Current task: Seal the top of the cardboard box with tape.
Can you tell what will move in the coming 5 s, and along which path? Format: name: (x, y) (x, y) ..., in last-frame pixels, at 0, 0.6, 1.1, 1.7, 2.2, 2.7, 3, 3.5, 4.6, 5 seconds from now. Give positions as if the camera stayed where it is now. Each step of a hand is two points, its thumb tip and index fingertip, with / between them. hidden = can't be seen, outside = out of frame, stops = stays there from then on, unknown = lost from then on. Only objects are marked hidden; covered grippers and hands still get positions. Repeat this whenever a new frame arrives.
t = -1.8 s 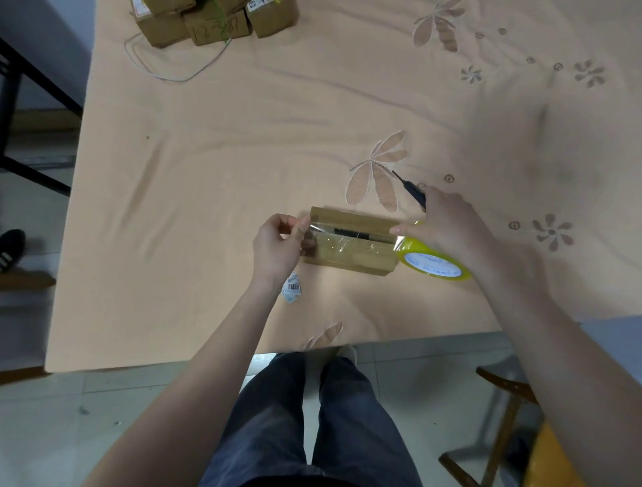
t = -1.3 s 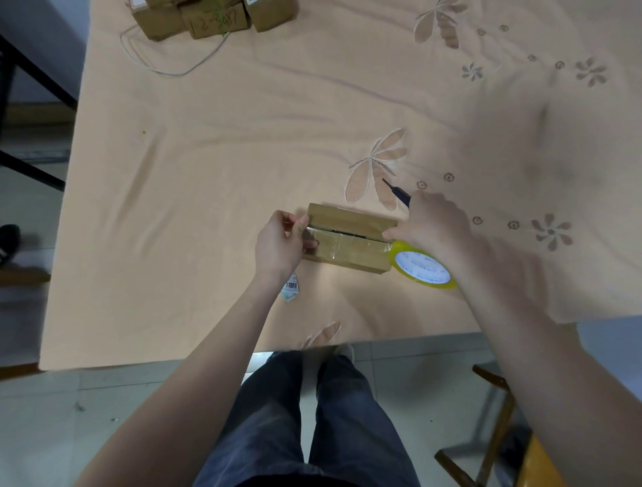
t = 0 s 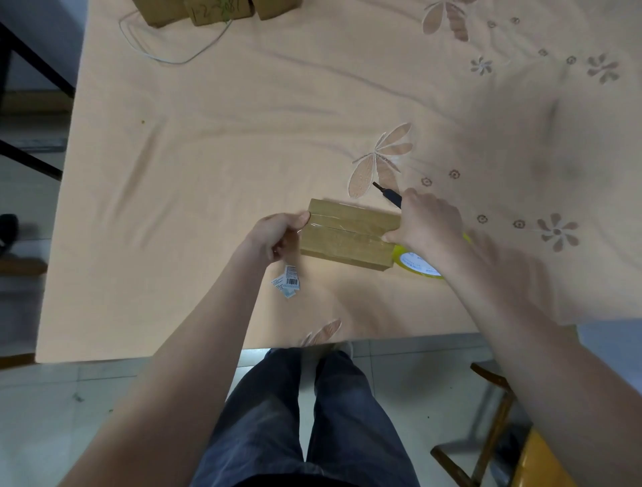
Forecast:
small cardboard box with white shipping label: (349, 234) (350, 232) (354, 232) (349, 229) (349, 226) (350, 227) (349, 226) (349, 228) (385, 224) (384, 218)
yellow roll of packing tape: (422, 259) (419, 261) (418, 262) (429, 264) (440, 258) (444, 255) (448, 257) (454, 254) (506, 217) (499, 198)
black utility knife: (394, 198) (398, 197) (396, 197) (408, 199) (462, 223) (445, 218) (439, 217) (460, 209) (538, 156) (425, 251)
left hand: (307, 218)/(303, 225) (294, 204)/(303, 205) (311, 229)/(312, 203) (369, 257)/(366, 218) (393, 261)/(390, 219) (393, 274)/(394, 227) (392, 271)/(394, 226) (395, 263)/(392, 209) (398, 265)/(383, 190) (412, 255)/(380, 187)
right hand: (384, 235)/(409, 208) (386, 235)/(411, 210) (386, 235)/(410, 209) (384, 227)/(412, 206) (431, 225)/(453, 233) (428, 228)/(445, 229) (431, 228)/(447, 225) (429, 223)/(462, 225) (504, 161)/(523, 172) (414, 252)/(422, 240)

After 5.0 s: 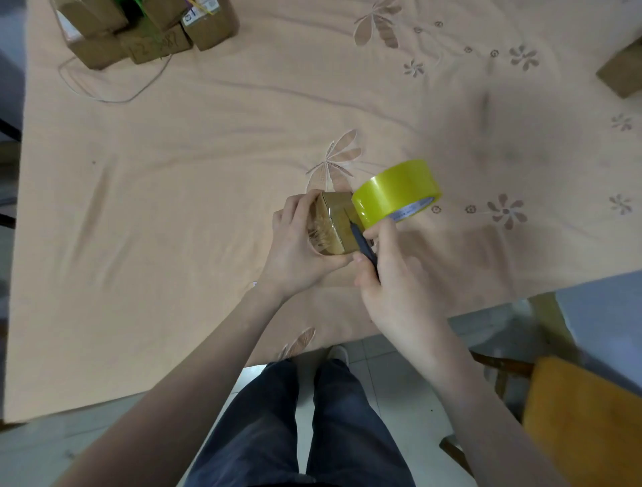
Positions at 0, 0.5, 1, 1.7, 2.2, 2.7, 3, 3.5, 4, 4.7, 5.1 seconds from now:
small cardboard box with white shipping label: (331, 223) (329, 216) (305, 196) (318, 180) (316, 188) (310, 189) (297, 202) (287, 217) (246, 193) (181, 136) (181, 142)
yellow roll of packing tape: (396, 193) (392, 186) (347, 201) (422, 212) stops
black utility knife: (366, 249) (361, 219) (368, 225) (365, 177) (366, 178) (358, 191) (359, 218) (341, 197) (291, 164) (217, 110) (189, 112)
left hand: (361, 254)/(325, 194) (358, 241)/(322, 189) (337, 222)/(298, 165) (338, 208)/(296, 153) (310, 184)/(293, 172) (312, 173)/(294, 165) (246, 155)/(249, 141) (251, 192)/(248, 200) (207, 171)/(212, 180) (150, 148)/(125, 145) (159, 160)/(139, 128)
right hand: (356, 251)/(362, 239) (361, 221)/(362, 213) (368, 225)/(365, 218) (304, 178)/(344, 168) (314, 192)/(343, 170) (317, 199)/(339, 179) (328, 205)/(329, 186) (313, 201)/(340, 203) (263, 184)/(297, 172) (219, 126)/(238, 121) (218, 133)/(218, 121)

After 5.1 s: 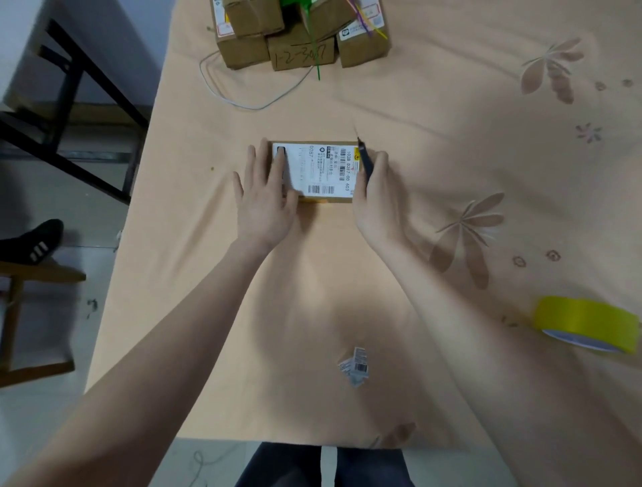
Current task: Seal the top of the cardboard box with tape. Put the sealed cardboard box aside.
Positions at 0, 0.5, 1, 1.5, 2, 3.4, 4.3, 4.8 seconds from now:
black utility knife: (366, 163) (348, 166) (420, 257) (419, 315) (439, 344) stops
left hand: (289, 188)/(276, 149) (311, 185)/(307, 151) (322, 244)/(314, 205) (364, 311)/(361, 262) outside outside outside outside
right hand: (363, 174)/(365, 160) (359, 177)/(357, 153) (421, 272)/(423, 256) (422, 317)/(440, 294) outside outside outside outside

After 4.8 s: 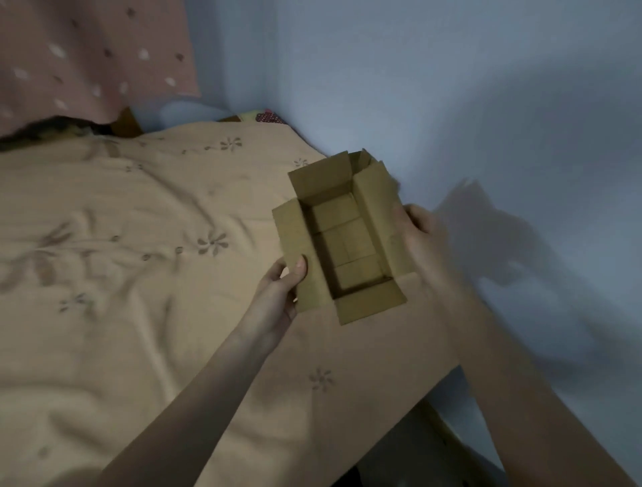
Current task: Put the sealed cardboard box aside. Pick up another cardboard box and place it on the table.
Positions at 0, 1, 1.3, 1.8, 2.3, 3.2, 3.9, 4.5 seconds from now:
open empty cardboard box: (343, 239) outside outside outside outside outside stops
left hand: (308, 261)/(312, 252) outside outside outside outside outside outside unknown
right hand: (394, 203)/(398, 231) outside/(75, 411) outside outside outside outside outside unknown

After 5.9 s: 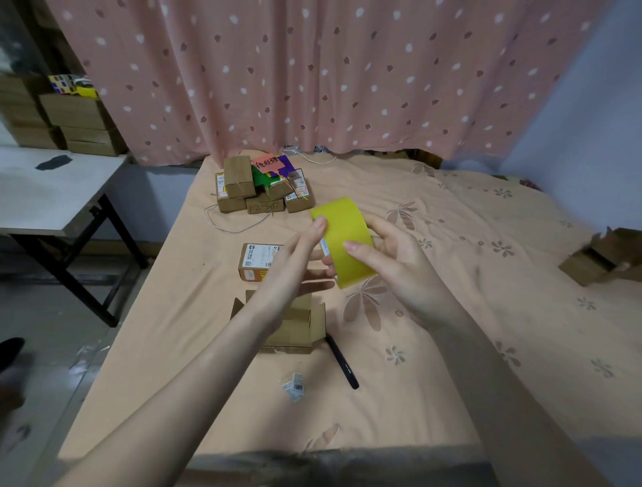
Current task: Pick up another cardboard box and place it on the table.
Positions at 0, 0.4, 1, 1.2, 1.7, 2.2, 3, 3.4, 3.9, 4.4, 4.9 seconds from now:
yellow roll of packing tape: (343, 241) (349, 253) (351, 264) (350, 256) (348, 252) (359, 257) (346, 253) (345, 246) (345, 243) (349, 238) (352, 243)
left hand: (324, 222)/(336, 238) (306, 212)/(349, 251) (317, 229)/(329, 216) (315, 225)/(323, 217) (326, 245)/(336, 240) (308, 231)/(322, 200) (354, 234)/(355, 211) (348, 233)/(353, 214) (347, 232)/(350, 216) (345, 232)/(346, 229) (348, 236)/(344, 230)
right hand: (344, 242)/(333, 219) (346, 250)/(339, 225) (351, 242)/(335, 227) (350, 237)/(335, 226) (339, 249)/(329, 225) (351, 238)/(337, 219) (341, 255)/(328, 216) (334, 253)/(327, 213) (332, 254)/(330, 217) (335, 254)/(333, 216) (340, 259)/(330, 218)

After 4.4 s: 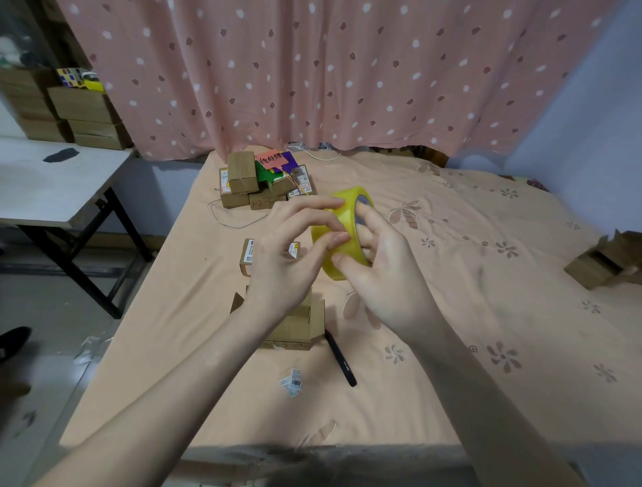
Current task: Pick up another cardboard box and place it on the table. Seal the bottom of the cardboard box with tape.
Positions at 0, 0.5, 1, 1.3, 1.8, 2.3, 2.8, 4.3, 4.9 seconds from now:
yellow roll of packing tape: (343, 233) (346, 238) (346, 237) (353, 239) (358, 250) (353, 248) (346, 256) (268, 377) (254, 378)
left hand: (342, 228)/(343, 225) (345, 232)/(341, 226) (345, 227)/(344, 221) (340, 222)/(344, 213) (344, 217)/(344, 224) (325, 220)/(337, 199) (336, 229)/(338, 232) (262, 310)/(262, 292) (269, 328)/(265, 312)
right hand: (332, 250)/(329, 211) (337, 255)/(328, 214) (338, 254)/(332, 218) (344, 262)/(332, 222) (354, 272)/(343, 242) (350, 263)/(340, 233) (340, 268)/(329, 241) (254, 327)/(257, 344) (256, 340)/(254, 346)

